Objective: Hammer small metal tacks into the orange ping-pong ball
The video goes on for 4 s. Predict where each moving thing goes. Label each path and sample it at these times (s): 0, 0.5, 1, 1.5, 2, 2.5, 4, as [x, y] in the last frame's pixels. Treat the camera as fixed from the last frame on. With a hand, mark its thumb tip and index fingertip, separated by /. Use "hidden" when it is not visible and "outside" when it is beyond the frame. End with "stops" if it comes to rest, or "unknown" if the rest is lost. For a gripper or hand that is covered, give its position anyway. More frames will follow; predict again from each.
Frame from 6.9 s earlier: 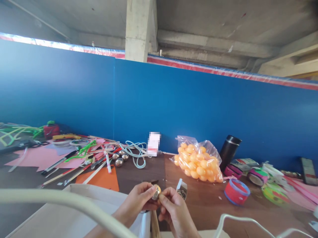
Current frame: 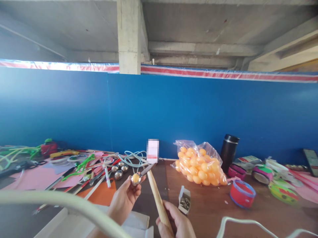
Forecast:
orange ping-pong ball studded with metal tacks: [136, 179] [138, 181] [140, 183] [142, 184] [144, 186] [145, 187] [150, 192]
small hammer with wooden handle: [158, 200] [164, 202] [162, 212] [158, 219] stops
left hand: [134, 178]/[138, 176] [135, 179]/[138, 179] [138, 180]/[141, 180] [140, 181]/[142, 180] [141, 183]/[144, 179] [142, 183]/[146, 180] [146, 186]/[153, 186]
right hand: [160, 221]/[157, 204] [168, 219]/[163, 210] [170, 220]/[171, 227] [189, 199]/[187, 201] [188, 198]/[184, 199] [188, 197]/[185, 198] [170, 196]/[171, 203]

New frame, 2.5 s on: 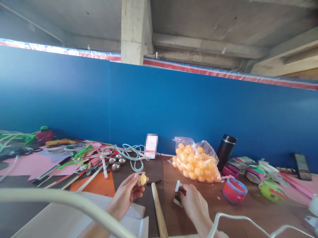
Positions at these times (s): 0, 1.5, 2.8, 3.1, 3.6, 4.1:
orange ping-pong ball studded with metal tacks: [143, 180] [147, 184] [146, 184] [147, 185] [152, 189] [154, 193]
small metal tack: hidden hidden [153, 203] [157, 202] [156, 199] [156, 197]
left hand: [139, 176]/[143, 173] [143, 179]/[150, 179] [142, 178]/[148, 179] [143, 179]/[150, 182] [148, 186]/[153, 187] [153, 187]/[156, 193]
right hand: [183, 191]/[180, 192] [166, 190]/[167, 196] [153, 200]/[156, 205] [158, 194]/[159, 201] [159, 194]/[158, 195] [159, 194]/[158, 195]

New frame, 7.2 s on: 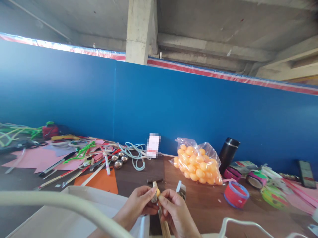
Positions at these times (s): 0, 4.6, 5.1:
orange ping-pong ball studded with metal tacks: [156, 195] [138, 173] [139, 174]
left hand: [158, 187]/[159, 197] [136, 171]/[139, 170] [136, 171]/[139, 171]

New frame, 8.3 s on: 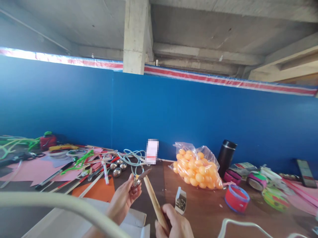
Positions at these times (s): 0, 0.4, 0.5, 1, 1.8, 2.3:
orange ping-pong ball studded with metal tacks: [136, 180] [136, 180] [136, 181] [139, 182] [145, 187] [146, 187]
small hammer with wooden handle: [156, 204] [155, 205] [157, 203] [160, 210] [157, 216] [157, 216]
left hand: [135, 177]/[137, 180] [135, 177]/[137, 180] [135, 177]/[137, 180] [137, 178]/[139, 182] [144, 182]/[147, 184] [144, 183]/[147, 185]
right hand: [163, 224]/[161, 220] [162, 224]/[162, 220] [163, 221]/[163, 220] [162, 216]/[162, 220] [168, 203]/[165, 202] [186, 200]/[183, 200]

